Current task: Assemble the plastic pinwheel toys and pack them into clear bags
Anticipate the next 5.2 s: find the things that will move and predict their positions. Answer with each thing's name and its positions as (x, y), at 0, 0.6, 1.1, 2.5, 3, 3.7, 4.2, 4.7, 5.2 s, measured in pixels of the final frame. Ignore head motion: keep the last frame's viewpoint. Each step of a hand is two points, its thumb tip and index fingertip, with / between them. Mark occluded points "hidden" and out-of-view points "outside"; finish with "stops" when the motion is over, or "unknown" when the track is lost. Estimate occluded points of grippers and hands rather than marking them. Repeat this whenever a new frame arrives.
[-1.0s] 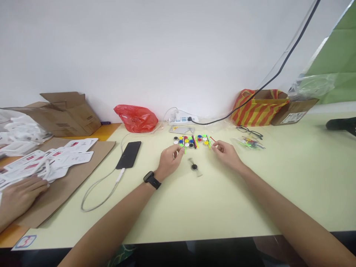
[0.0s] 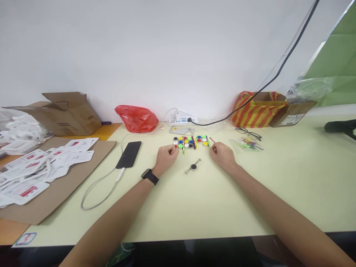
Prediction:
black pinwheel spinner: (194, 167) (194, 167) (194, 167) (194, 167) (194, 167) (194, 167) (194, 167) (194, 167) (182, 163)
yellow plastic stick: (213, 149) (217, 144) (226, 150) (224, 150) (221, 147) (218, 149) (219, 148) (215, 148) (206, 157)
yellow round base: (205, 144) (205, 144) (205, 144) (205, 144) (205, 144) (205, 144) (205, 144) (208, 150) (200, 163)
left hand: (176, 151)/(169, 155) (177, 151)/(169, 156) (178, 150)/(170, 156) (179, 151)/(170, 156) (179, 151)/(171, 156) (179, 152)/(171, 157) (179, 152)/(171, 157) (187, 157)/(179, 160) (180, 165)/(180, 166)
right hand: (213, 150)/(213, 152) (218, 140)/(219, 139) (224, 141)/(224, 139) (221, 142)/(221, 141) (217, 144)/(217, 147) (214, 147)/(213, 145) (216, 147)/(213, 146) (218, 148)/(215, 149) (210, 157)/(210, 160)

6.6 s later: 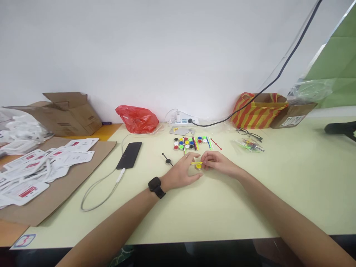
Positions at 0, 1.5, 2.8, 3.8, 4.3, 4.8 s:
yellow plastic stick: (197, 163) (199, 171) (206, 187) (196, 176) (191, 170) (183, 164)
yellow round base: (199, 167) (198, 172) (162, 160) stops
left hand: (201, 175)/(202, 160) (201, 172)/(197, 173) (192, 156)/(191, 160) (186, 167)/(201, 168) (189, 166)/(194, 173) (184, 165)/(193, 167)
right hand: (203, 165)/(202, 164) (200, 170)/(199, 166) (211, 146)/(211, 154) (209, 155)/(208, 147) stops

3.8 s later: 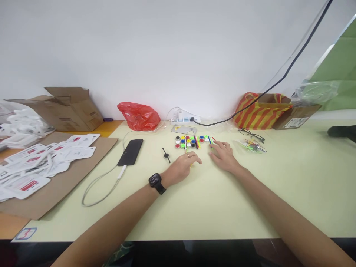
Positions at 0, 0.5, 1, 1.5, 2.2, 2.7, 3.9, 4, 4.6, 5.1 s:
yellow plastic stick: (197, 174) (193, 169) (185, 162) (179, 157) hidden hidden (164, 157) stops
left hand: (188, 165)/(202, 166) (190, 164)/(196, 171) (185, 163)/(195, 165) (177, 155)/(177, 147) (167, 156)/(171, 150) (170, 154)/(175, 145) (201, 176)/(206, 170) (202, 178)/(208, 171) (201, 173)/(206, 170) (200, 166)/(200, 168)
right hand: (210, 154)/(209, 146) (209, 154)/(208, 147) (209, 155)/(208, 147) (209, 155)/(209, 148) (209, 155)/(209, 146) (209, 155)/(209, 145) (216, 146)/(210, 144) (215, 147)/(209, 144) (215, 151)/(208, 148) (220, 152)/(215, 155)

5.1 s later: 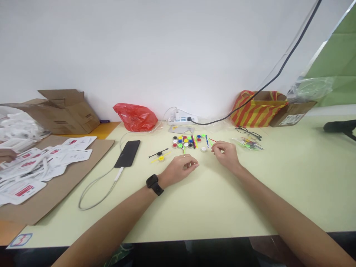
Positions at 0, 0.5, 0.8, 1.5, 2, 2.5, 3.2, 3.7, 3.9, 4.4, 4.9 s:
white plastic stick: (212, 151) (210, 148) (202, 157) (196, 161) (192, 163) (191, 167) (190, 168) (191, 169) (191, 169) (191, 169) (195, 169)
white round base: (204, 149) (204, 149) (197, 158) (193, 165) (193, 166) (194, 168) hidden hidden hidden hidden (195, 170)
left hand: (197, 166)/(198, 167) (192, 161)/(196, 163) (195, 164)/(198, 157) (196, 169)/(200, 162) (198, 170)/(201, 165) (200, 172)/(200, 170) (199, 171)/(199, 173) (199, 171)/(199, 173) (199, 171)/(198, 173) (199, 172)/(198, 174) (194, 160)/(195, 154)
right hand: (217, 151)/(213, 154) (215, 150)/(210, 152) (210, 157)/(206, 160) (201, 162)/(200, 160) (201, 163)/(197, 160) (200, 168)/(195, 163) (198, 170)/(195, 167) (198, 169)/(195, 166) (198, 169)/(195, 166) (197, 169)/(195, 165) (198, 157)/(199, 160)

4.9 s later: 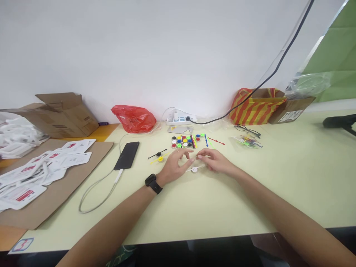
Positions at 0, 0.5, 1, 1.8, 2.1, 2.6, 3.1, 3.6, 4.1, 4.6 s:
left hand: (193, 160)/(194, 154) (187, 153)/(189, 153) (187, 153)/(188, 157) (187, 154)/(188, 157) (187, 154)/(188, 158) (187, 154)/(188, 158) (188, 155)/(188, 159) (199, 172)/(200, 160) (192, 168)/(193, 172) (179, 165)/(186, 168)
right hand: (197, 157)/(198, 159) (209, 150)/(210, 151) (209, 152)/(208, 147) (210, 152)/(210, 148) (212, 152)/(214, 152) (212, 152)/(211, 150) (218, 145)/(212, 144) (217, 146)/(211, 148) (215, 147)/(208, 148) (208, 151)/(205, 141)

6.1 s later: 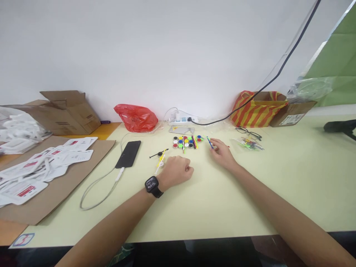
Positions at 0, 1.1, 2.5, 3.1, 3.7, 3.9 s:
green plastic stick: (210, 142) (203, 154) (199, 160) (191, 160) stops
left hand: (187, 168)/(182, 172) (197, 168)/(195, 166) (201, 167)/(199, 162) (197, 163)/(197, 158) stops
right hand: (211, 149)/(207, 143) (211, 153)/(208, 155) (200, 160)/(200, 157) (201, 163)/(197, 164) stops

